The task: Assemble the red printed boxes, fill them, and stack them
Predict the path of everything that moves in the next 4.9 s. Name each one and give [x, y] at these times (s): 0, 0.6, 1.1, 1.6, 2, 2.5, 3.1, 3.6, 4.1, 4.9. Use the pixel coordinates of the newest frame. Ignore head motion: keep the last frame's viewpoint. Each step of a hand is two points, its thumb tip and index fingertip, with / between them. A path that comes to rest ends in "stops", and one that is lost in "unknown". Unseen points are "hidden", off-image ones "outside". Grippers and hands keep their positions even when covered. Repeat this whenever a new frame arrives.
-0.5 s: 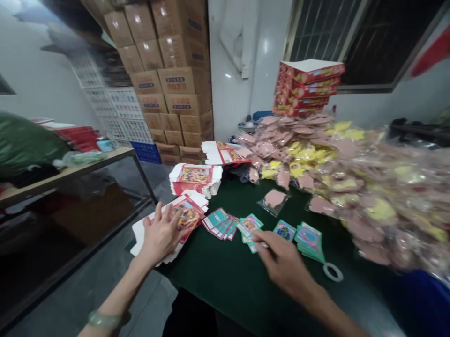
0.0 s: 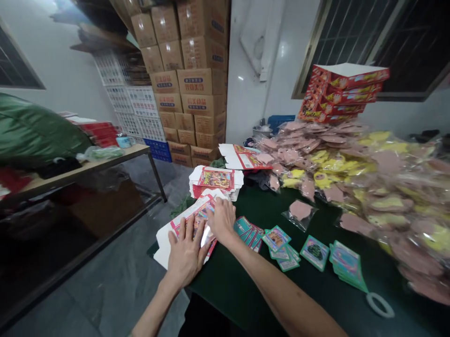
red printed box: [197, 223] outside [330, 298] [345, 303] [356, 305] [359, 307] [379, 328] [381, 326] [365, 310] [338, 295]
left hand: [207, 242]/[205, 222] [320, 319]/[312, 307] [312, 298]/[300, 280] [311, 286]/[298, 255] [304, 266]/[302, 251] [313, 273]/[327, 279] [352, 305]/[365, 301] [335, 303]/[372, 300] [330, 306]/[349, 287] [322, 286]/[309, 263]
right hand: [210, 209]/[213, 202] [337, 295]/[336, 308] [364, 305]/[393, 291] [397, 323]/[387, 304] [407, 321]/[389, 279] [406, 315]/[378, 289] [411, 332]/[392, 311] [411, 332]/[394, 309] [373, 323]/[406, 300] outside

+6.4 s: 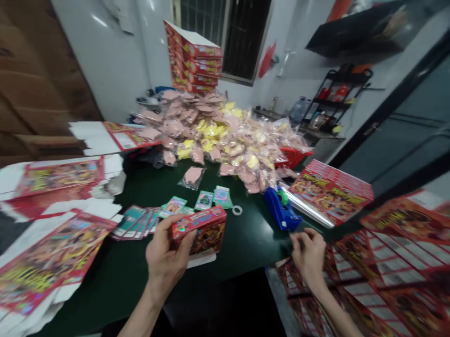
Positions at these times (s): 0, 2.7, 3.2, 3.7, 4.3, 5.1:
red printed box: [200, 234] hidden [151, 246] [178, 265] [175, 253] [178, 262]
bagged yellow toy: hidden [204, 143] [203, 150] [193, 195] [167, 241] [164, 278]
left hand: [190, 228]/[180, 216] [157, 201]/[148, 193] [151, 242]/[153, 236] [182, 272]/[179, 258] [185, 269]/[175, 259] [177, 286]/[173, 277]

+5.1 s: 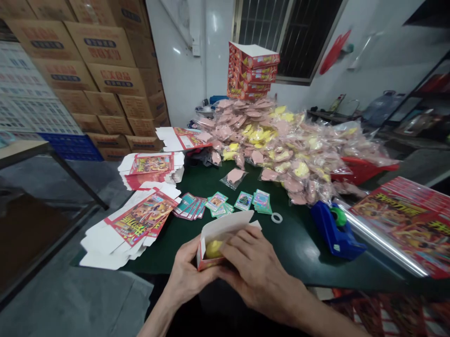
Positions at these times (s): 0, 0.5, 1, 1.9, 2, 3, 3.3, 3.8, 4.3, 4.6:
red printed box: [224, 243] [191, 246] [193, 264] [202, 269] [201, 268] [219, 240] [230, 244] [212, 238] [210, 231] [208, 232]
bagged yellow toy: [217, 248] [188, 245] [195, 259] hidden hidden [212, 239] [224, 244] [204, 235] [199, 227] [199, 226]
small bunch of trading cards: [262, 198] [262, 198] [261, 199] [209, 204] [209, 203] [256, 210] [228, 225] [213, 228] [213, 218] [211, 221]
left hand: [221, 261]/[219, 253] [195, 254]/[187, 247] [198, 269]/[193, 250] [197, 291]/[196, 259] [195, 290]/[196, 260] [214, 252]/[211, 238] [224, 258]/[219, 249] [211, 247]/[194, 221] [205, 241]/[183, 221] [182, 231]/[190, 221]
right hand: [216, 271]/[218, 264] [261, 206]/[260, 197] [266, 204]/[263, 207] [205, 209]/[213, 204] [206, 208]/[214, 204] [285, 211]/[277, 202] [258, 225]/[237, 220] [226, 243]/[222, 229] [229, 227]/[232, 210] [232, 228]/[225, 220]

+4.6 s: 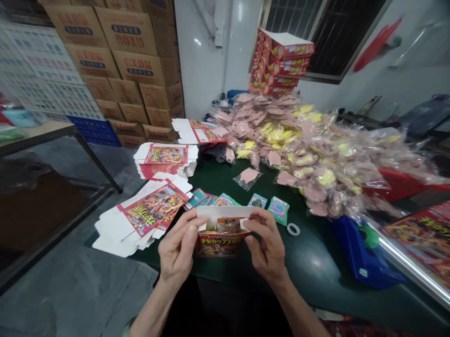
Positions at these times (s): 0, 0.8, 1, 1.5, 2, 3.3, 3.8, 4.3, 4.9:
red printed box: [221, 236] [224, 235] [224, 235] [223, 238] [225, 237] [245, 232] [248, 234] [253, 238] [255, 240]
left hand: [194, 230]/[204, 221] [205, 235]/[202, 228] [207, 232]/[207, 220] [203, 232]/[210, 228] [220, 240]/[218, 233] [242, 234]/[235, 220] [242, 236]/[237, 224] [246, 243]/[238, 225] [249, 245]/[267, 234]
right hand: [247, 234]/[243, 225] [250, 236]/[247, 230] [248, 237]/[246, 225] [246, 241]/[238, 234] [242, 244]/[249, 226] [404, 273]/[397, 270] [397, 288]/[395, 299] [266, 238]/[260, 254] [248, 244]/[251, 265]

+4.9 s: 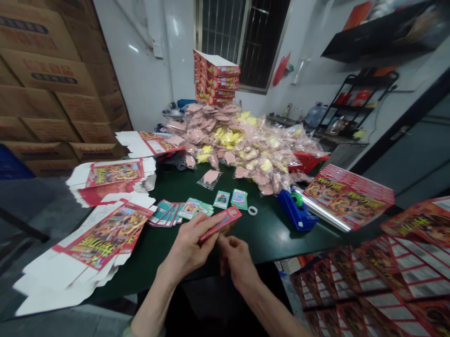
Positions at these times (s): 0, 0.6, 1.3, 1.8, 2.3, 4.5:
red printed box: [219, 227] [296, 246] [350, 193] [363, 196] [439, 177] [407, 174]
left hand: [214, 231]/[225, 217] [300, 252]/[298, 231] [329, 211]/[338, 208] unknown
right hand: [216, 233]/[222, 250] [303, 260]/[302, 246] [377, 196]/[381, 189] [376, 196]/[378, 187] outside [434, 176]/[436, 167]

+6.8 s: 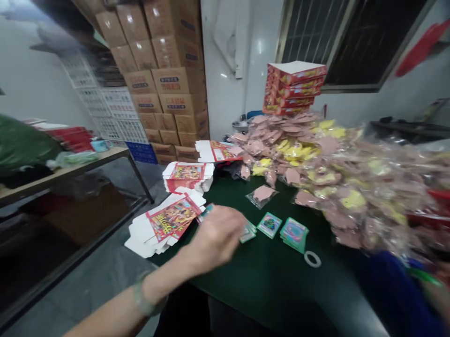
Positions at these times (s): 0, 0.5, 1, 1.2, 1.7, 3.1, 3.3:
red printed box: [171, 218] [157, 218] [176, 226] [215, 254] [237, 246] [262, 256] [262, 260]
left hand: [237, 235]/[244, 227] [173, 230]/[173, 214] [178, 236]/[162, 213] [214, 262]/[209, 235] [231, 248]/[230, 237] [236, 251]/[246, 253] [245, 254]/[252, 249]

